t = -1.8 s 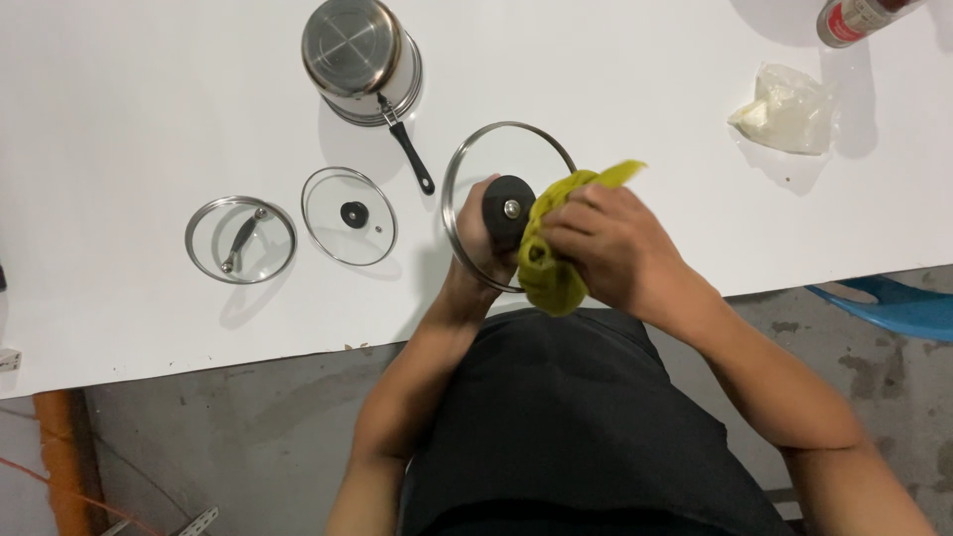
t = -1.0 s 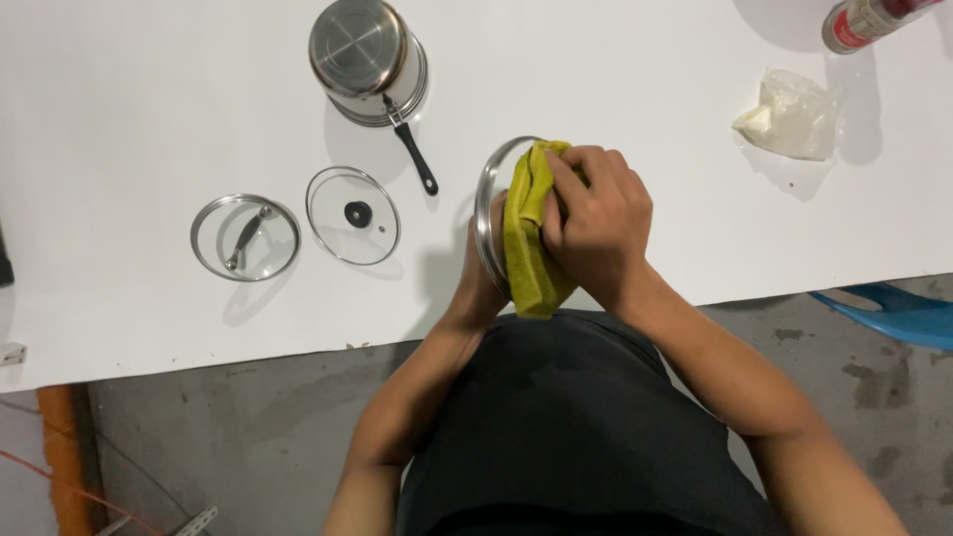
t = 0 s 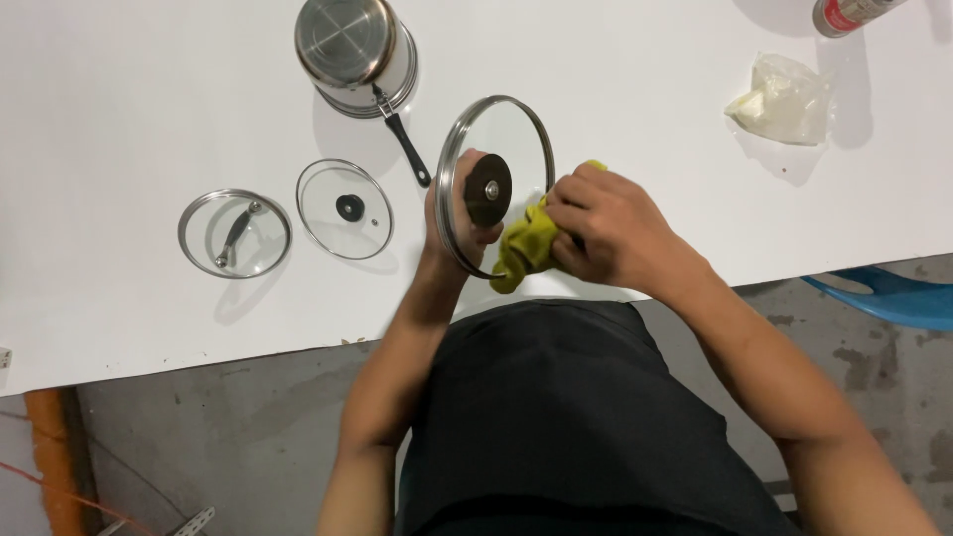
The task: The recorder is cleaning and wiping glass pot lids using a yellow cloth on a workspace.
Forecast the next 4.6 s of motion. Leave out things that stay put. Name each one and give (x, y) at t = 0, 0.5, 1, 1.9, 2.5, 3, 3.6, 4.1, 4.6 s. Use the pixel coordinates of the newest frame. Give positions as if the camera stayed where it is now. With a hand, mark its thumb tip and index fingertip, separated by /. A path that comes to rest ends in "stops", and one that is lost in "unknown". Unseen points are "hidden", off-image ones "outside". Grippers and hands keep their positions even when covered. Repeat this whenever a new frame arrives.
glass lid with thick steel rim and black knob: (493, 189) (478, 177) (453, 164) (481, 183) (509, 179) (523, 181) (510, 180) (500, 176) (506, 189)
yellow cloth: (533, 238) (478, 283) (635, 123) (647, 148) (653, 163) (560, 230) (555, 132) (554, 225) (509, 160)
left hand: (497, 166)/(499, 182) (453, 132)/(483, 159) (469, 161)/(462, 156) (462, 149)/(469, 187) (496, 160)/(502, 182) (502, 149)/(526, 179) (492, 167)/(510, 169) (478, 149)/(493, 171) (506, 180)/(516, 170)
right hand: (562, 226)/(552, 209) (494, 290)/(466, 259) (665, 77)/(632, 90) unknown

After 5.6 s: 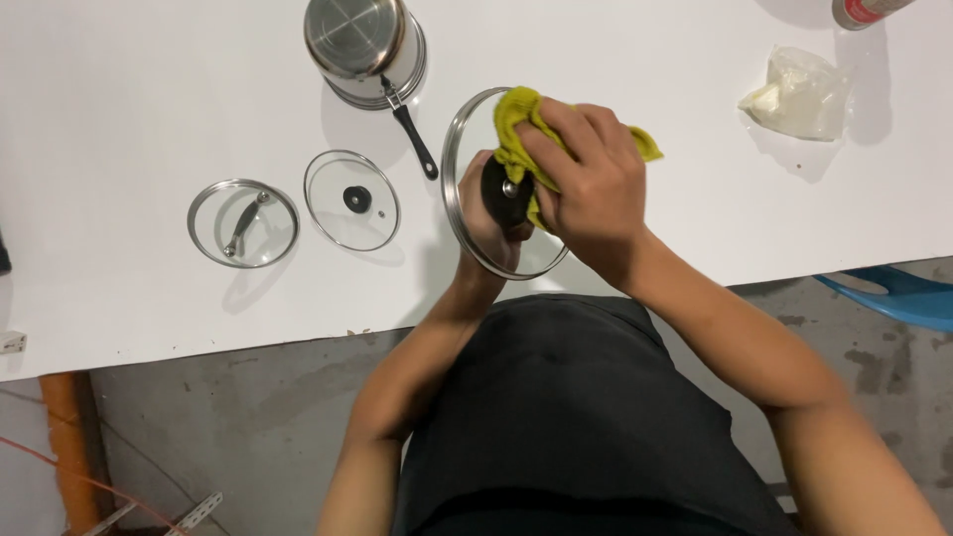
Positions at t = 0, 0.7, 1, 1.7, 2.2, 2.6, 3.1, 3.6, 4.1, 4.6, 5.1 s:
glass lid with thick steel rim and black knob: (509, 185) (520, 187) (499, 169) (528, 184) (529, 178) (515, 148) (569, 140) (513, 159) (497, 179) (512, 180) (515, 79)
yellow cloth: (543, 137) (535, 129) (556, 156) (530, 143) (548, 198) (523, 191) (625, 194) (624, 198) (559, 177) (560, 166) (541, 243)
left hand: (484, 158)/(513, 172) (507, 165)/(521, 193) (474, 151)/(492, 152) (504, 168)/(532, 191) (520, 162)/(527, 168) (500, 151)/(515, 147) (506, 141)/(521, 147) (522, 164)/(499, 147) (534, 196)/(516, 173) (542, 179)/(521, 162) (488, 69)/(483, 73)
right hand: (526, 164)/(521, 131) (499, 164)/(505, 146) (550, 163)/(544, 150) (529, 166)/(510, 137) (533, 233)/(535, 223) (527, 191)/(515, 162) (609, 185)/(633, 141) (634, 213)/(642, 177) (550, 167)/(535, 129) (547, 158)/(540, 111) (559, 232)/(556, 214)

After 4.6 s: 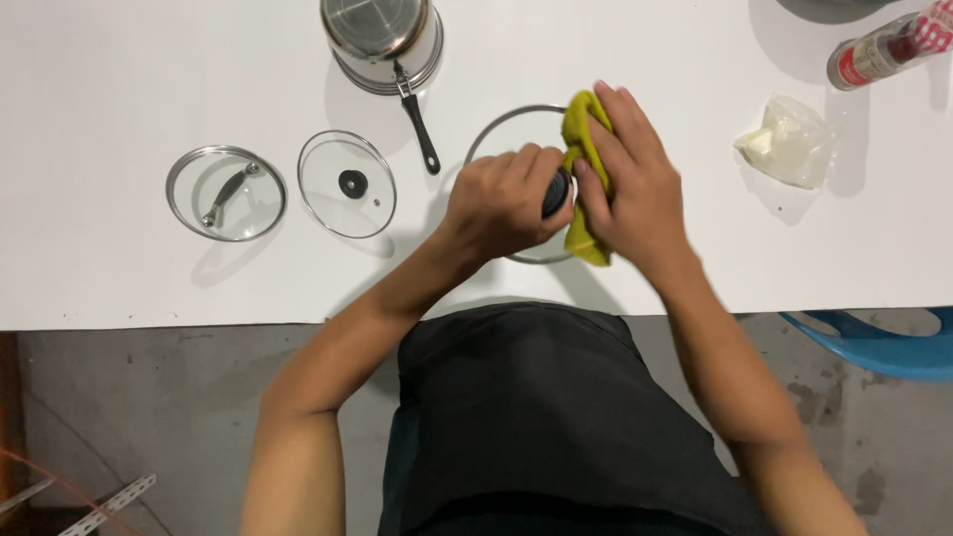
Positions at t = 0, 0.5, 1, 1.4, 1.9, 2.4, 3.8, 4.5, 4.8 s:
glass lid with thick steel rim and black knob: (539, 183) (585, 80) (585, 193) (596, 289) (603, 180) (603, 145) (556, 205) (571, 155) (551, 102)
yellow cloth: (587, 176) (551, 250) (608, 250) (626, 227) (603, 218) (607, 261) (604, 248) (643, 285) (642, 283)
left hand: (569, 187)/(551, 167) (535, 70)/(527, 74) (532, 162)/(555, 178) (564, 250)/(576, 270) (546, 167)/(557, 166) (558, 157)/(536, 134) (560, 214)/(544, 196) (534, 164)/(512, 152) (494, 104)/(502, 123)
right hand: (574, 166)/(575, 119) (570, 241)/(570, 223) (631, 188)/(598, 181) (620, 165)/(591, 185) (617, 173)/(599, 165) (610, 210)/(579, 192) (602, 213)/(606, 209) (662, 253)/(662, 252) (659, 252)/(660, 251)

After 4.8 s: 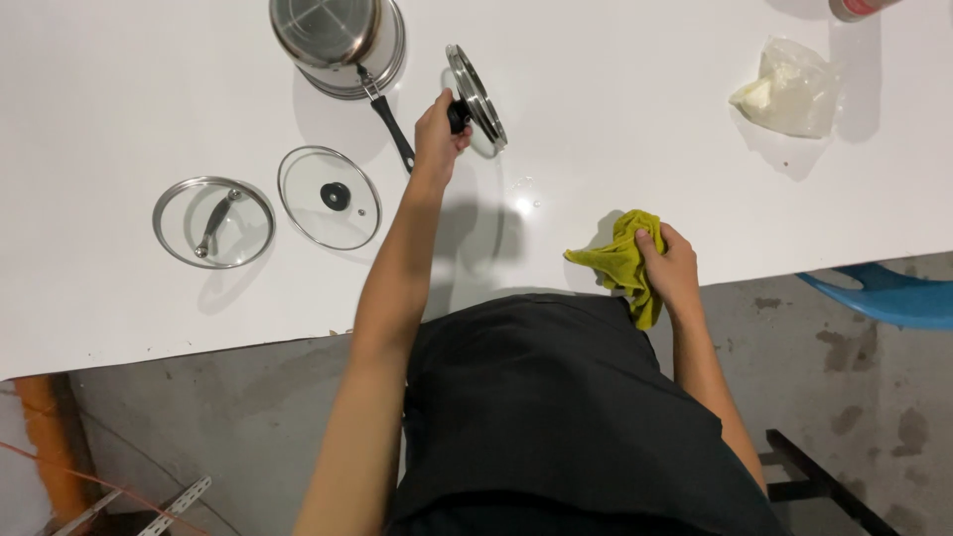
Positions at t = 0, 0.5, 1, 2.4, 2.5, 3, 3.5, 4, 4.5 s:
glass lid with thick steel rim and black knob: (475, 100) (475, 112) (577, 124) stops
yellow cloth: (625, 264) (635, 250) (629, 200) (554, 184) (519, 214) (656, 243) stops
glass lid with arched handle: (214, 222) (214, 222) (214, 222) (214, 222) (214, 222) (214, 222) (214, 222) (219, 194) (94, 208)
left hand: (449, 91)/(461, 110) (456, 105)/(462, 130) (408, 153)/(417, 148) (437, 251)/(442, 254) (446, 252)/(449, 256) (343, 279)/(325, 274) (242, 260)/(232, 261) (250, 236)/(228, 227) (130, 247)/(109, 233)
right hand: (639, 230)/(642, 227) (655, 224)/(654, 218) (620, 219)/(637, 191) (525, 220)/(542, 177) (509, 252)/(505, 208) (538, 208)/(554, 164) (301, 228)/(292, 201) (274, 172)/(258, 135) (156, 180)/(143, 158)

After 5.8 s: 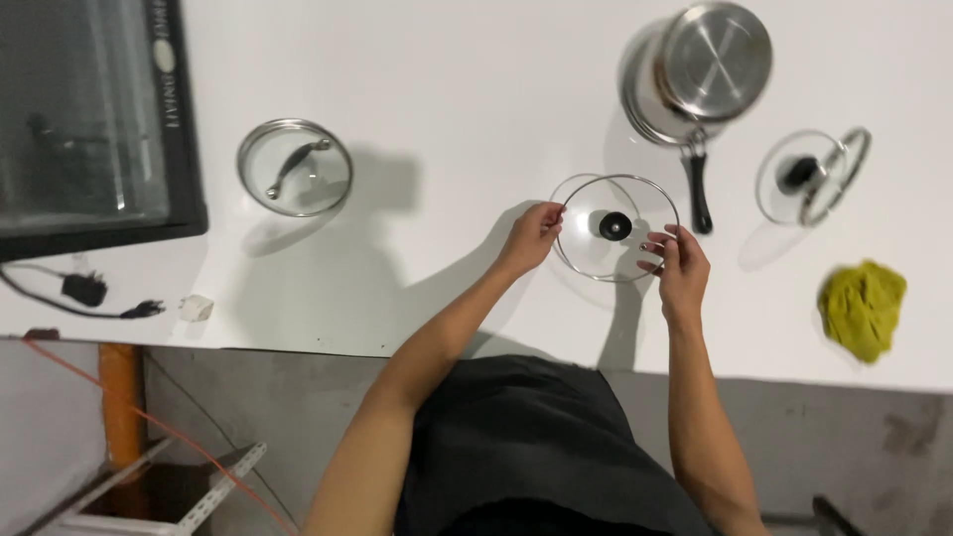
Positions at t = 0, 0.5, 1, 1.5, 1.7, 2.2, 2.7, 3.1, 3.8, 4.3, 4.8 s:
glass lid with thick steel rim and black knob: (829, 176) (829, 176) (829, 176) (829, 176) (829, 176) (829, 176) (829, 176) (829, 176) (829, 176) (825, 106) (615, 110)
thin-rimmed glass lid with small black knob: (616, 228) (368, 51) (318, 65) (345, 26) stops
steel saucepan with black handle: (700, 73) (700, 73) (700, 73) (700, 73) (700, 73) (610, 18) outside outside outside stops
left hand: (558, 223)/(560, 206) (308, 71)/(311, 52) (282, 93)/(281, 73) (360, 51)/(341, 24) (540, 85)/(530, 63) (546, 110)/(538, 98) (469, 198)/(475, 203) (472, 200)/(476, 204) (669, 81)/(666, 74) (765, 116)/(772, 84) (560, 146)/(564, 121)
right hand: (670, 239)/(664, 225) (440, 82)/(439, 40) (395, 100)/(394, 57) (647, 156)/(672, 134) (686, 172)/(730, 159) (635, 146)/(644, 132) (520, 64)/(522, 54) (510, 65)/(511, 49) (725, 116)/(741, 101) (806, 170)/(773, 173) (664, 119)/(604, 142)

